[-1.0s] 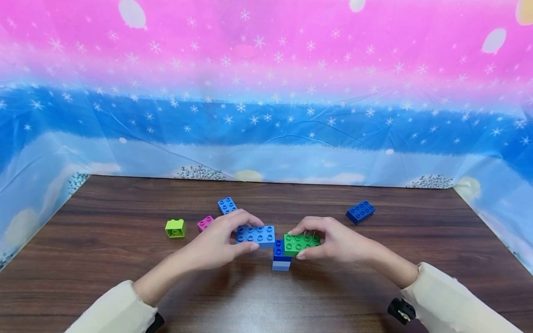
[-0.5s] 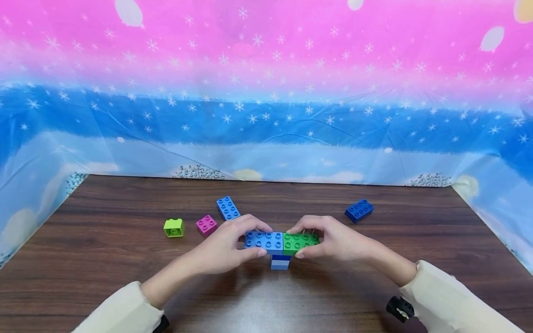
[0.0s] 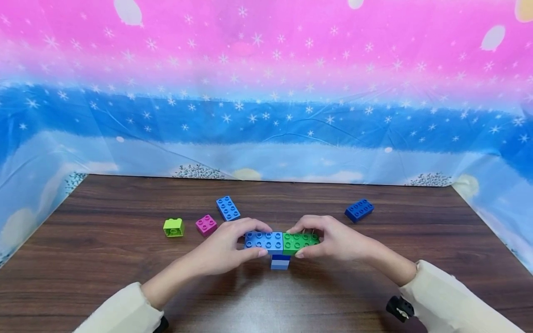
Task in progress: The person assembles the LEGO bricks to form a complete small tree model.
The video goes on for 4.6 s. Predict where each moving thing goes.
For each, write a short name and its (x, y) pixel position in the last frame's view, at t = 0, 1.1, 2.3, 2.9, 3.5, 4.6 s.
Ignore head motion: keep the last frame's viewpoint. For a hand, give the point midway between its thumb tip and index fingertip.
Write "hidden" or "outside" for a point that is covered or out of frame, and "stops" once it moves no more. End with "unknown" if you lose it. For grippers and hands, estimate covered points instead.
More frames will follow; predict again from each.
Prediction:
right hand: (287, 241) (286, 242) (286, 241) (286, 241) (286, 241) (310, 229)

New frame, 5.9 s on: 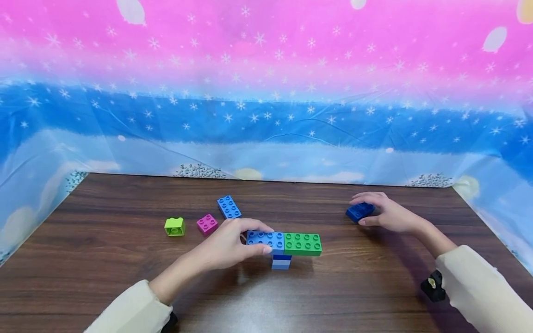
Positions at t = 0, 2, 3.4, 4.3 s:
dark blue 2x4 brick: (361, 212) (361, 218) (353, 227) (339, 218)
right hand: (345, 210) (345, 215) (337, 224) (322, 217)

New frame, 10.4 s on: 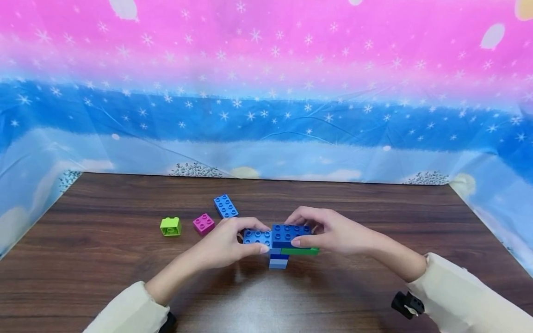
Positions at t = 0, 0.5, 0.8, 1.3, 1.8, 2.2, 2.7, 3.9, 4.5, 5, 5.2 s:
left hand: (265, 236) (264, 235) (265, 235) (265, 236) (265, 236) (264, 235) (249, 227) (205, 215) (208, 218) (211, 223) (212, 225)

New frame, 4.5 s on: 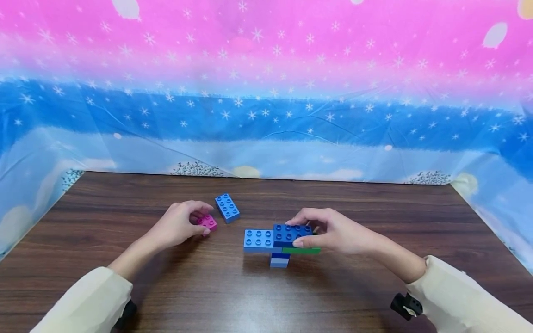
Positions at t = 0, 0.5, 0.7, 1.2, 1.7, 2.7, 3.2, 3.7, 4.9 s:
pink 2x2 brick: (207, 222) (209, 226) (210, 229) (212, 230) (215, 231) (244, 224) (258, 229) (262, 234) (263, 235)
left hand: (210, 217) (212, 222) (213, 224) (215, 227) (217, 226) (243, 223) (256, 226) (258, 230) (263, 229)

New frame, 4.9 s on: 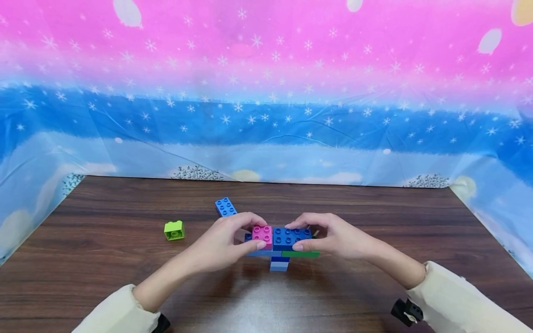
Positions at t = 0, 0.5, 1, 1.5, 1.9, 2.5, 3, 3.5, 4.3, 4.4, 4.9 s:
left hand: (262, 232) (263, 232) (263, 233) (263, 234) (263, 234) (263, 234) (263, 233) (263, 233) (234, 205) (229, 203) (224, 204)

